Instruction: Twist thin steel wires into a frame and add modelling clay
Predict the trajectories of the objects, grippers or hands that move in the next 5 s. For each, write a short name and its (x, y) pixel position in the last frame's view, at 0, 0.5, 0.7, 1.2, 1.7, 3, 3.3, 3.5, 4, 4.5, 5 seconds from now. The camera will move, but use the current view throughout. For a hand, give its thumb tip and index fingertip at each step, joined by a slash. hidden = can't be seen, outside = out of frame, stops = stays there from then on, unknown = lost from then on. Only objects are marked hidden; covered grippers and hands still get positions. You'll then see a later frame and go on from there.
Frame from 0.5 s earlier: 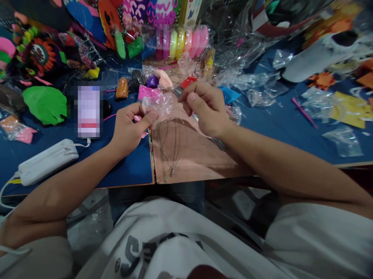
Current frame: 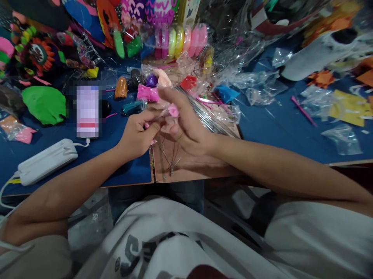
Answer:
teal and pink clay lump: (150, 135) (143, 129) (151, 137) (144, 132) (158, 129) (192, 116) (161, 123) (136, 128) (148, 135) (164, 102) (159, 113)
small pink clay piece: (173, 111) hidden hidden hidden (206, 78) hidden hidden hidden hidden hidden hidden
clear plastic clay wrapper: (163, 115) (155, 106) (156, 108) (159, 112) (176, 76) stops
left hand: (167, 120)/(166, 127) (160, 104)/(156, 112) (169, 113)/(156, 126) (156, 108)/(157, 114) (144, 107)/(153, 107) (111, 86)/(155, 96) (115, 86)/(157, 93) (111, 90)/(152, 89) (109, 87)/(153, 84) (115, 82)/(147, 80) (164, 116)/(162, 118)

